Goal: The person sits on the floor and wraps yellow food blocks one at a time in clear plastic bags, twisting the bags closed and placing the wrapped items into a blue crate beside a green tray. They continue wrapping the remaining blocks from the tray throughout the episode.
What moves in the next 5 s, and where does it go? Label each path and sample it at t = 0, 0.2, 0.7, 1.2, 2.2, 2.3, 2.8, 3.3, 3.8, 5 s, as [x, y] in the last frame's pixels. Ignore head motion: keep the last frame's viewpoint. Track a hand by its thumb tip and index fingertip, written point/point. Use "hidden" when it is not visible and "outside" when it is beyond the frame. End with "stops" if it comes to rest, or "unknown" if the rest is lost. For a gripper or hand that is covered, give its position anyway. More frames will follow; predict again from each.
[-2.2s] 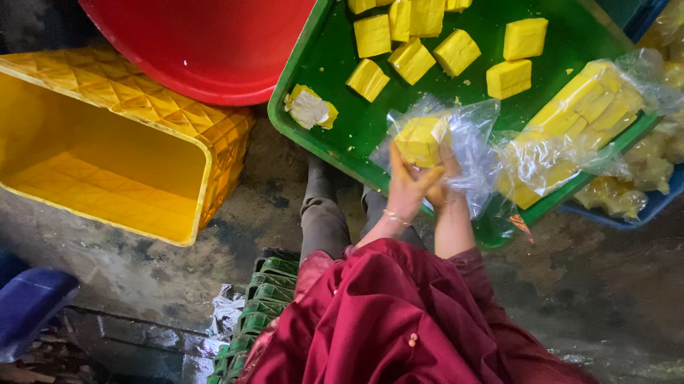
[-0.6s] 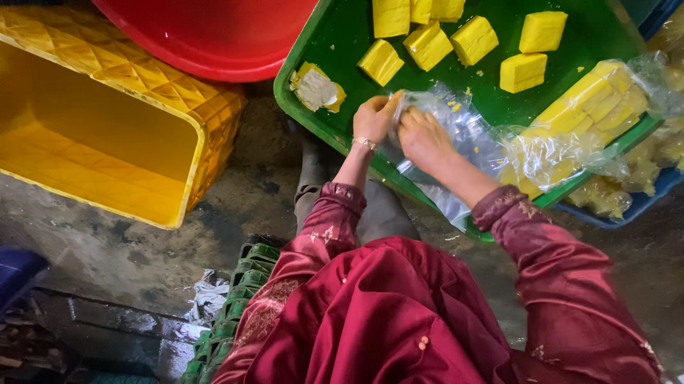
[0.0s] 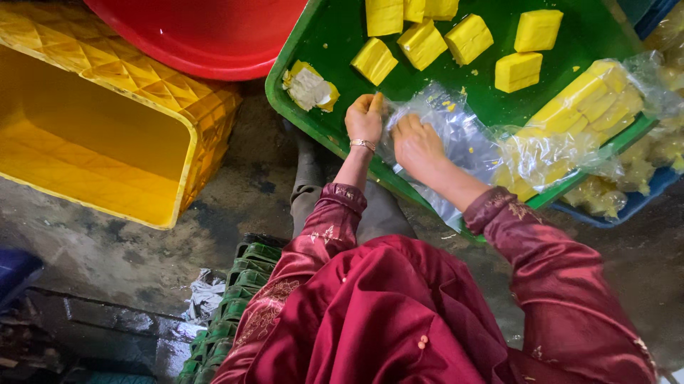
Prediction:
clear plastic bag: [408, 123] [408, 123] [413, 131] [419, 134] [418, 142] [419, 140] [419, 141] [417, 143] stops
yellow food block: outside outside outside [499, 24] [529, 86] [494, 101] [456, 87] [456, 87] [455, 88] [518, 95]
yellow food block: [517, 71] [517, 71] [517, 71] [517, 71] [517, 71] [517, 71] [514, 75] [504, 94] [510, 91] [499, 95]
left hand: [381, 84]/[382, 91] [381, 82]/[384, 88] [388, 133]/[369, 102] [406, 129]/[395, 110] [396, 133]/[391, 121] [396, 132]/[393, 121] [397, 136]/[394, 127] [396, 138]/[393, 129] [396, 141]/[394, 132] [392, 145]/[391, 137]
right hand: [400, 142]/[401, 135] [403, 144]/[403, 137] [461, 129]/[444, 124] unknown

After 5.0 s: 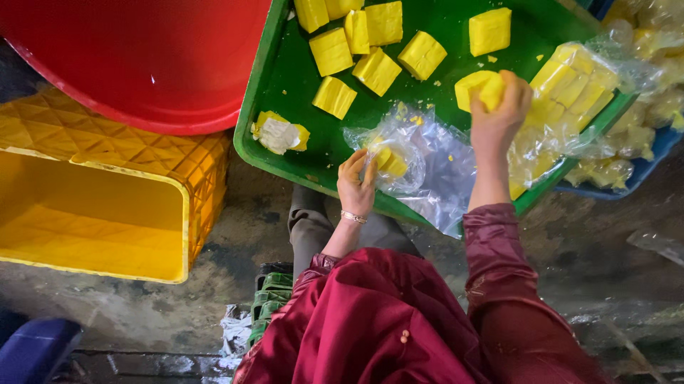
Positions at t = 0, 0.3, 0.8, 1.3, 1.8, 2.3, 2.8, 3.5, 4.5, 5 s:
clear plastic bag: [393, 158] [395, 160] [390, 160] [390, 153] [382, 143] [383, 134] [392, 135] [393, 135] [389, 153] [409, 166]
pair of yellow blocks: [388, 160] [389, 162] [384, 162] [383, 157] [380, 156] [382, 159] [379, 167] [361, 131] [365, 130] [370, 140]
yellow food block: [487, 91] [480, 91] [456, 106] [456, 145] [372, 120] hidden hidden hidden hidden hidden
yellow food block: [469, 93] [466, 93] [467, 88] [473, 127] [377, 108] hidden hidden hidden hidden hidden
left hand: [374, 163]/[371, 154] [374, 164]/[371, 155] [362, 157]/[360, 145] [361, 156]/[373, 140] [359, 129]/[360, 93] [357, 119]/[360, 95] [368, 113]/[364, 96] [409, 144]/[410, 123] [422, 203]/[426, 182] [470, 230]/[476, 215]
right hand: [479, 95]/[505, 72] [463, 105]/[500, 65] [456, 109]/[482, 67] [480, 131]/[452, 104] [384, 138]/[371, 116] [378, 139]/[359, 120] [391, 146]/[387, 135] [404, 149]/[388, 129] [380, 141]/[380, 142] [408, 170]/[399, 155]

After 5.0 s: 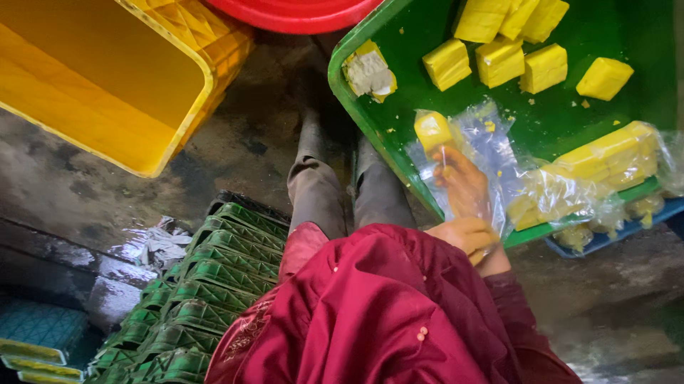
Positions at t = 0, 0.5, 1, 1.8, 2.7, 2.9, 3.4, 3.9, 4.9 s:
clear plastic bag: [454, 171] [463, 187] [468, 199] [475, 192] [441, 153] [440, 151] [449, 159] [438, 157] [451, 167]
pair of yellow blocks: [433, 130] [439, 155] [446, 167] [460, 156] [417, 121] stops
yellow food block: [604, 79] [604, 79] [604, 79] [604, 79] [604, 79] [604, 79] [604, 79] [604, 79] [585, 80]
left hand: [486, 249]/[500, 240] [433, 141]/[437, 121] [432, 143]/[435, 119] [443, 138]/[442, 110] [428, 204]/[441, 180] [427, 200]/[443, 187] [420, 199]/[439, 184] [433, 222]/[464, 199] [419, 176]/[444, 168]
right hand: [449, 173]/[446, 155] [477, 179]/[453, 172] [461, 192]/[448, 175] [452, 182]/[447, 158] [430, 163]/[417, 161] [449, 201]/[442, 196] [505, 223]/[500, 206] [405, 136]/[401, 128] [580, 64]/[623, 55]

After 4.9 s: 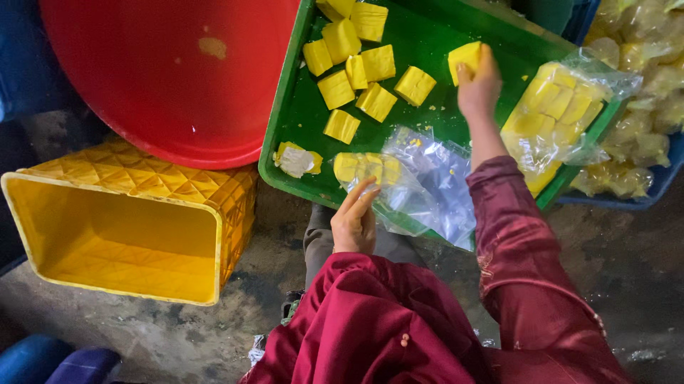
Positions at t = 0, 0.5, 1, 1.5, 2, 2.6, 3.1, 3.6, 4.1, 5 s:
clear plastic bag: [385, 187] [384, 185] [384, 184] [378, 195] [370, 194] [381, 178] [368, 190] [349, 157] [360, 160] [383, 183]
yellow food block: [465, 62] [430, 85] [420, 87] [441, 133] [394, 203] hidden hidden hidden hidden hidden
yellow food block: [415, 86] [415, 86] [407, 91] [425, 141] [380, 221] hidden hidden hidden hidden hidden
yellow food block: [378, 64] [378, 64] [378, 64] [378, 64] [378, 64] [378, 64] [378, 64] [374, 24] [388, 43] [430, 46]
left hand: [365, 206]/[377, 190] [367, 207]/[376, 186] [364, 207]/[376, 186] [362, 219]/[380, 183] [367, 220]/[378, 177] [393, 226]/[404, 191] [367, 219]/[379, 181] [369, 173]/[372, 132] [374, 183]/[381, 142] [371, 216]/[382, 176]
right hand: [457, 53]/[486, 27] [431, 94]/[426, 66] [412, 98]/[421, 53] [449, 132]/[439, 104] [391, 204]/[391, 176] [379, 165]/[390, 154] [417, 60]/[417, 49] outside [365, 18]/[365, 20] [371, 96]/[384, 66]

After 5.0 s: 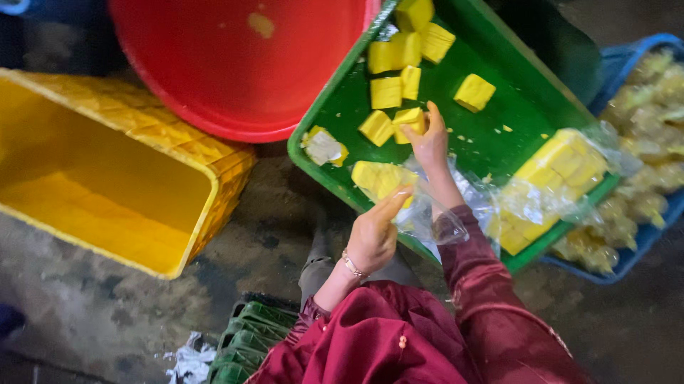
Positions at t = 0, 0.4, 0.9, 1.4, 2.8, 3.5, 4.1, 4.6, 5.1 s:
clear plastic bag: [406, 197] [401, 193] [405, 193] [406, 195] [403, 195] [404, 197] [396, 200] [381, 193] [395, 191]
yellow food block: [474, 93] [474, 93] [469, 93] [466, 92] [443, 122] [467, 130] [479, 194] [399, 194] [395, 195]
yellow food block: [409, 124] [489, 103] [481, 96] [477, 91] [450, 113] [482, 124] [507, 203] [406, 188] [402, 186]
left hand: [385, 227]/[409, 189] [385, 226]/[409, 189] [386, 224]/[412, 189] [386, 226]/[414, 193] [390, 228]/[415, 196] [388, 226]/[416, 194] [374, 224]/[401, 181] [369, 228]/[387, 184] [406, 245]/[421, 205]
right hand: [402, 120]/[421, 98] [476, 107]/[488, 89] [463, 112]/[481, 90] [464, 109]/[478, 70] [440, 142]/[450, 101] [456, 139]/[487, 103] [510, 201]/[492, 170] [390, 201]/[388, 179] [394, 189]/[407, 173]

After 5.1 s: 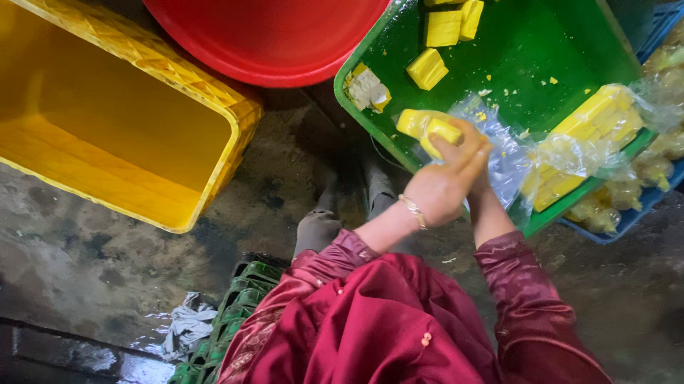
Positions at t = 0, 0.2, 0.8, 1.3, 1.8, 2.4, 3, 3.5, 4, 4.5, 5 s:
clear plastic bag: [440, 137] [442, 136] [440, 131] [468, 118] [470, 120] [474, 110] [453, 137] [460, 126] [458, 124] [460, 125] [460, 131]
pair of yellow blocks: [411, 123] [411, 123] [411, 123] [428, 123] [444, 123] [440, 119] [418, 127] stops
yellow food block: outside outside outside outside outside outside outside outside outside [521, 8] [566, 121]
left hand: [457, 188]/[483, 144] [466, 187]/[494, 145] [443, 168]/[483, 128] [457, 116]/[458, 87] [451, 106]/[456, 95] [452, 91]/[457, 100] [457, 154]/[472, 127] [443, 170]/[463, 145] [448, 179]/[468, 145] [446, 179]/[470, 146] [439, 175]/[468, 147]
right hand: [432, 137]/[445, 122] [435, 136]/[446, 120] [443, 144]/[442, 122] [459, 123]/[454, 110] [491, 125]/[468, 105] [494, 129]/[507, 106] [485, 167]/[487, 154] outside/[490, 7] outside [518, 7]/outside [565, 139]/[571, 82]

